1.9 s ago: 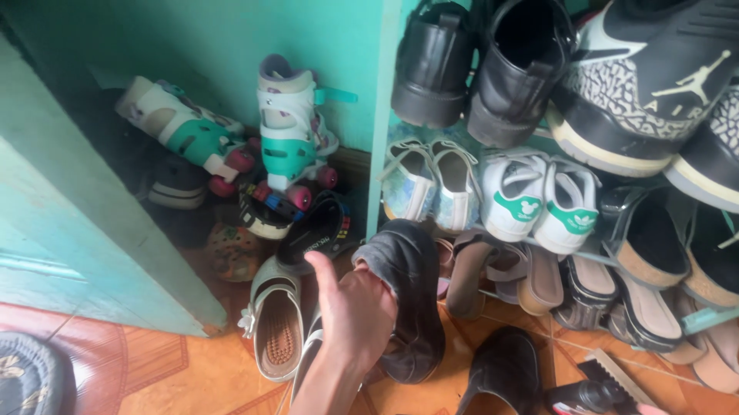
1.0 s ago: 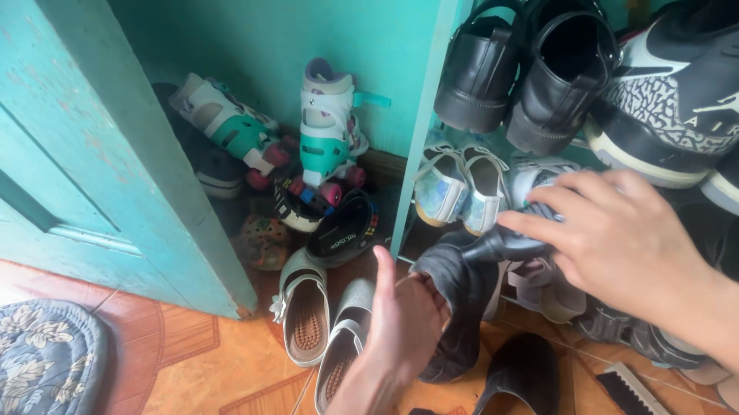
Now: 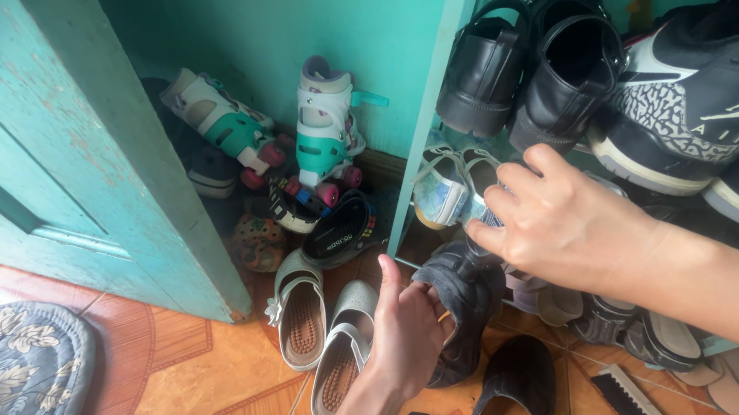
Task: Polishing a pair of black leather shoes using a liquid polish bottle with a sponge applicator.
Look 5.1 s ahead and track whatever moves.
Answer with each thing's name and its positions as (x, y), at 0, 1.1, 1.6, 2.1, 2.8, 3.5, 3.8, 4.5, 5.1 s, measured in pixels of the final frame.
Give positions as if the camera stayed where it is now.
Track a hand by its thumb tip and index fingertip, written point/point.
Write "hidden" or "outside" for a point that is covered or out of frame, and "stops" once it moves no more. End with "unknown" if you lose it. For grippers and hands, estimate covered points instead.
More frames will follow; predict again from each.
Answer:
black leather slip-on shoe: (468, 307) (483, 307) (467, 314) (461, 305) (451, 313) (476, 299) (470, 319) (508, 369) (483, 365)
black liquid polish bottle with red label: (491, 226) (609, 414) (621, 406) stops
small black sponge applicator: outside outside outside (447, 379) (489, 269) (508, 320) (507, 255) (538, 292) (591, 326)
left hand: (381, 256)/(458, 265) (397, 239)/(480, 267) (394, 246)/(460, 274) (382, 238)/(461, 269) (383, 224)/(457, 266) (385, 230)/(463, 274) (395, 234)/(480, 261) (423, 289)/(500, 335) (424, 299)/(503, 339)
right hand: (509, 232)/(492, 219) outside/(599, 407) outside unknown

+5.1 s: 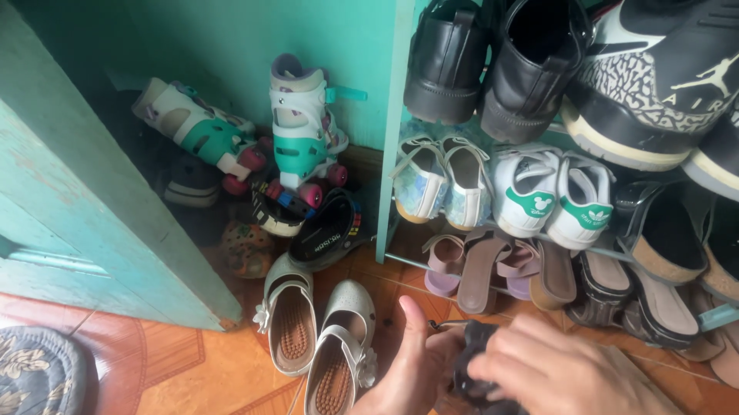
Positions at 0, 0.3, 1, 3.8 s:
black leather slip-on shoe: (472, 363) (464, 330) (481, 312) (404, 359)
small black sponge applicator: (476, 371) (474, 316) (488, 332) (403, 398)
left hand: (407, 299)/(493, 334) (388, 284)/(482, 310) (376, 261)/(481, 279) (400, 358)/(400, 371)
right hand: (506, 375)/(495, 360) (482, 346)/(485, 320) (485, 345)/(497, 330) (452, 404)/(459, 402)

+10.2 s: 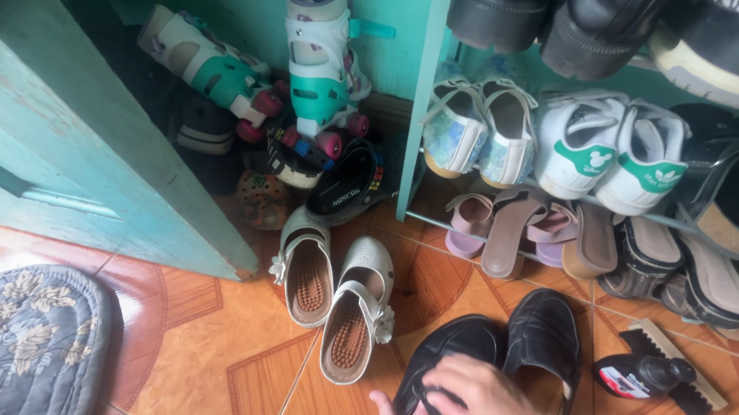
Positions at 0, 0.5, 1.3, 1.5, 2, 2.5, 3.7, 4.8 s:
black leather slip-on shoe: hidden hidden (432, 328) (429, 327) (439, 327) (437, 326) (444, 323) (437, 342)
small black sponge applicator: (427, 392) (449, 330) (464, 306) (455, 322) (472, 296) (464, 322) (492, 311) outside
right hand: (438, 398)/(436, 382) (445, 337)/(445, 328) (456, 309)/(459, 300) (457, 312)/(461, 302) (465, 303)/(468, 294) (457, 323)/(463, 313) (492, 316)/(500, 307) outside/(432, 414)

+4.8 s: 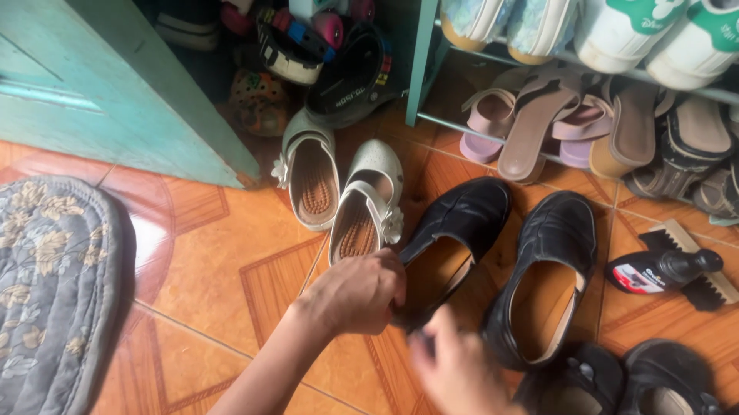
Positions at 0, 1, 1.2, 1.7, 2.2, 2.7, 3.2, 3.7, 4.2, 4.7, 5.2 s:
black leather slip-on shoe: (451, 244) (436, 233) (458, 219) (450, 221) (431, 250) (434, 226) (464, 277) (477, 245) (481, 246) (479, 243) (465, 277)
small black sponge applicator: (421, 344) (460, 229) (451, 228) (432, 226) (415, 225) (457, 168) (431, 235) (409, 295) (410, 308) (428, 278) (447, 246)
left hand: (380, 298)/(394, 304) (442, 336)/(437, 321) (479, 345)/(458, 306) (483, 343)/(461, 316) (477, 340)/(454, 312) (476, 242)/(466, 218) (554, 311)/(503, 266) (563, 316)/(531, 258) (558, 311)/(518, 264) (566, 308)/(534, 271) (562, 304)/(532, 266)
right hand: (431, 324)/(444, 315) (465, 226)/(479, 213) (402, 256)/(397, 240) (395, 277)/(396, 267) (426, 246)/(419, 242) (459, 162)/(458, 149) (475, 194)/(474, 186) (424, 283)/(425, 273) (418, 313)/(423, 298) (425, 302)/(427, 291) (446, 261)/(444, 259)

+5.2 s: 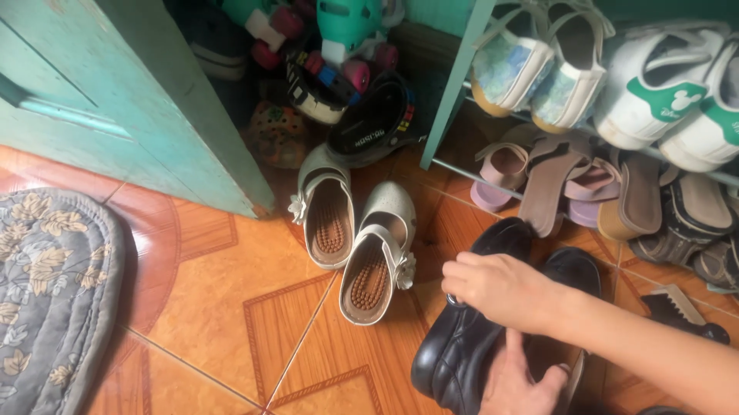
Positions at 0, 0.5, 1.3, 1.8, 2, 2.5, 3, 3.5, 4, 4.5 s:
black leather slip-on shoe: (465, 329) (461, 323) (457, 306) (452, 319) (459, 316) (460, 321) (455, 322) (455, 303) (454, 292) (477, 284)
small black sponge applicator: (453, 300) hidden hidden hidden (494, 240) (503, 230) (513, 220) (524, 208) (523, 244) (578, 254)
left hand: (562, 366)/(532, 322) (554, 368)/(508, 313) (530, 365)/(506, 330) (536, 386)/(516, 334) (535, 379)/(490, 328) (537, 386)/(495, 338) (532, 382)/(489, 333) (519, 356)/(487, 290) (471, 382)/(447, 370) (471, 303)/(465, 300)
right hand: (451, 314)/(449, 312) (474, 290)/(471, 283) (485, 326)/(477, 318) (486, 312)/(477, 303) (497, 256)/(489, 246) (464, 244)/(462, 243) (466, 245)/(464, 244) (522, 201)/(515, 196) (527, 236)/(522, 228) (586, 255)/(573, 240)

